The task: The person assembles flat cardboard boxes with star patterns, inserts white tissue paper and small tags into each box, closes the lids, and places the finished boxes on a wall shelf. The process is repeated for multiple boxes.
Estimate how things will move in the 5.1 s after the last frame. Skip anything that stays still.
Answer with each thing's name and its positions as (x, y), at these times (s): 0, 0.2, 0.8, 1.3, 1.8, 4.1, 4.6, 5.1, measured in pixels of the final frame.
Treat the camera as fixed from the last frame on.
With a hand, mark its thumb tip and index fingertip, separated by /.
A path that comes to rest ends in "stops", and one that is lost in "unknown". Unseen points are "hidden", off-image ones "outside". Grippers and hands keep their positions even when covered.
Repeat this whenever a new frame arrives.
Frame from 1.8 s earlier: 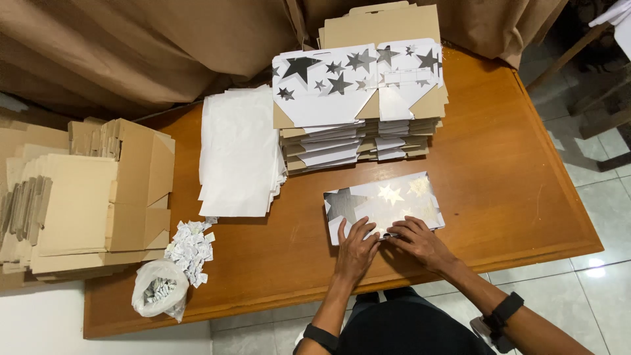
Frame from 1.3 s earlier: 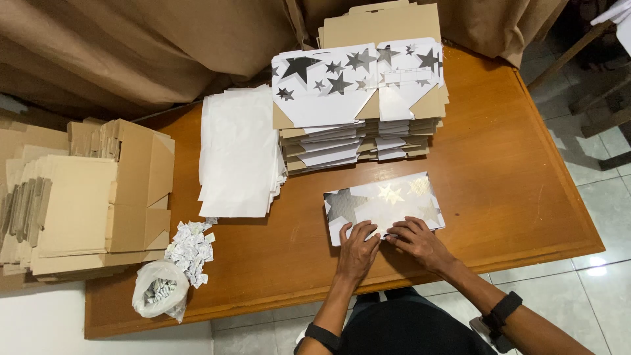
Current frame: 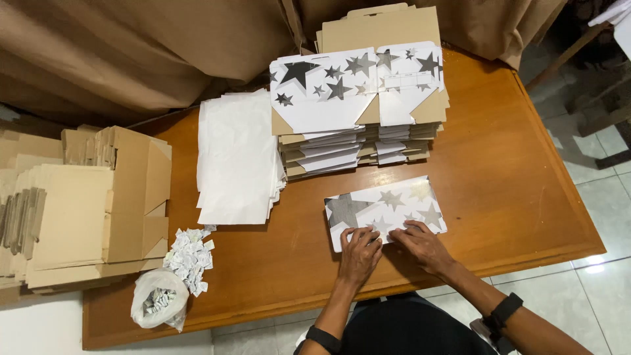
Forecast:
white star-patterned cardboard box: (385, 214) (385, 214) (389, 216) (393, 210) (384, 213) outside hidden hidden
left hand: (381, 248)/(380, 241) (381, 248)/(381, 241) (395, 255)/(393, 247) (444, 247)/(426, 239) (451, 244)/(416, 231) unknown
right hand: (398, 247)/(391, 233) (399, 244)/(392, 233) (409, 245)/(397, 226) (451, 181)/(437, 165) (442, 195)/(424, 173) outside unknown

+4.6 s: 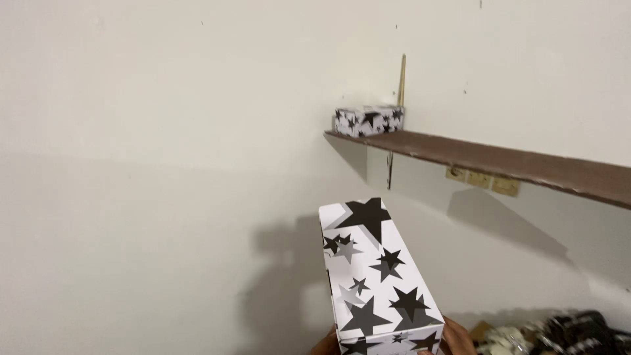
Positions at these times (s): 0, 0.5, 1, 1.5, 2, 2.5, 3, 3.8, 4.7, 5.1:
white star-patterned cardboard box: (378, 277) (328, 222) (323, 163) (316, 126) (308, 112) (308, 99) (312, 100) (315, 102) (312, 98) (310, 98)
right hand: (419, 342)/(430, 309) (355, 272)/(365, 249) (343, 203)/(355, 187) (329, 159)/(340, 144) (320, 140)/(330, 126) (316, 116)/(320, 100) (318, 115)/(324, 99) (319, 118)/(327, 101) (313, 127)/(318, 114) (310, 129)/(317, 113)

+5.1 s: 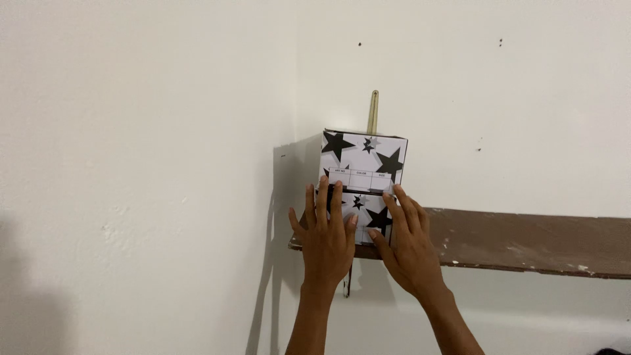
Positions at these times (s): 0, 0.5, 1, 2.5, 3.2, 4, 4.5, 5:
left hand: (354, 215)/(339, 185) (361, 237)/(336, 203) outside/(417, 344) unknown
right hand: (372, 232)/(388, 197) (388, 253)/(412, 210) outside unknown

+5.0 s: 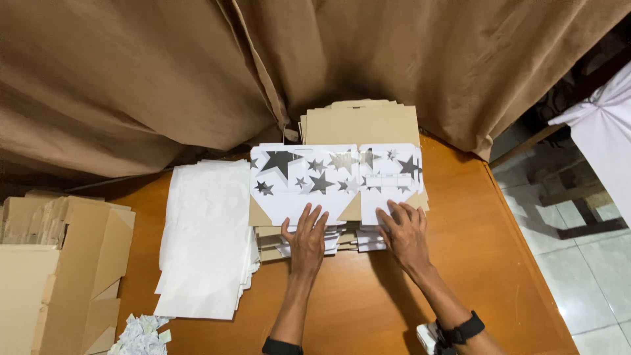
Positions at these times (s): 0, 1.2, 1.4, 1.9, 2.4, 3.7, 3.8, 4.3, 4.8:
white star-patterned cardboard box: (338, 178) (338, 189) (345, 198) (387, 195) (368, 278) outside (331, 346) (347, 338) (345, 322)
left hand: (321, 228)/(327, 215) (316, 235)/(326, 218) (317, 242)/(329, 228) (325, 314)/(320, 296) outside outside outside/(260, 343) (308, 350)/(288, 306) (322, 328)/(303, 288)
right hand: (380, 228)/(379, 210) (390, 236)/(385, 228) (400, 252)/(406, 245) (373, 336)/(397, 272) outside/(380, 331) outside outside outside/(398, 338) outside/(377, 320)

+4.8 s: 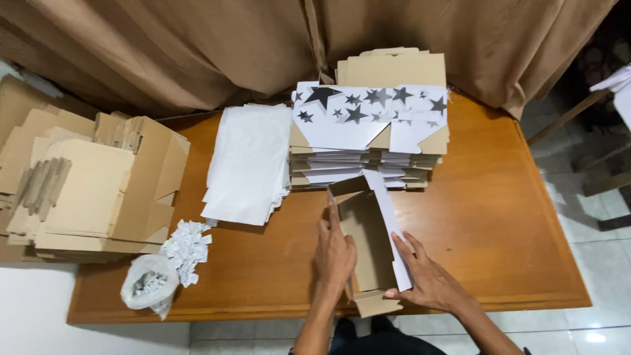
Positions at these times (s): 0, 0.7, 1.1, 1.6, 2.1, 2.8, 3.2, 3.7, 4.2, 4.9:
white star-patterned cardboard box: (367, 240) (364, 242) (355, 245) (360, 250) (358, 250) (360, 242) (355, 238) (354, 239) (352, 246) (354, 253)
left hand: (345, 237)/(327, 204) (360, 240)/(335, 212) (372, 244)/(336, 208) (365, 244)/(331, 199) (346, 241)/(308, 207) (303, 253)/(308, 218) (308, 253)/(306, 218) (319, 267)/(310, 231) (351, 269)/(324, 239) (334, 263)/(326, 243)
right hand: (387, 292)/(395, 232) (374, 293)/(388, 238) (368, 295)/(379, 241) (380, 300)/(382, 244) (388, 297)/(377, 244) (403, 232)/(411, 198) (398, 282)/(413, 234) (385, 266)/(388, 227) (376, 278)/(381, 235) (389, 280)/(385, 245)

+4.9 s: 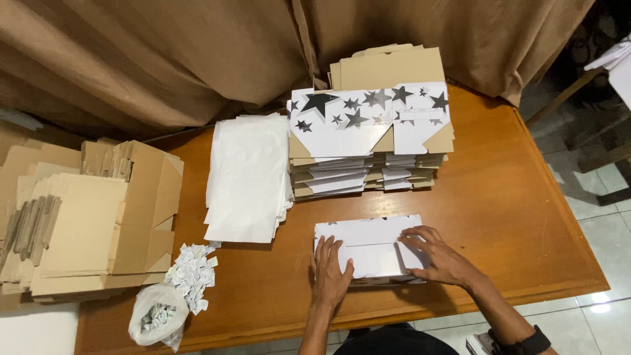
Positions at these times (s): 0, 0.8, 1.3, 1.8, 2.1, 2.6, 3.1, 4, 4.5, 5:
white star-patterned cardboard box: (370, 249) (374, 247) (377, 247) (375, 248) (377, 246) (372, 249) (369, 220) (371, 235) (372, 232) (380, 228)
left hand: (350, 262)/(340, 242) (351, 261)/(340, 240) (353, 266)/(347, 254) (359, 266)/(350, 254) (354, 261)/(334, 240) (349, 270)/(314, 249) (329, 268)/(294, 239) (331, 268)/(297, 242) (327, 242)/(321, 232) (400, 273)/(392, 261)
right hand: (409, 275)/(401, 239) (402, 275)/(402, 239) (405, 273)/(406, 245) (406, 276)/(406, 245) (412, 265)/(409, 240) (410, 270)/(430, 231) (424, 251)/(435, 221) (427, 262)/(436, 248) (397, 269)/(408, 246) (395, 298)/(407, 225)

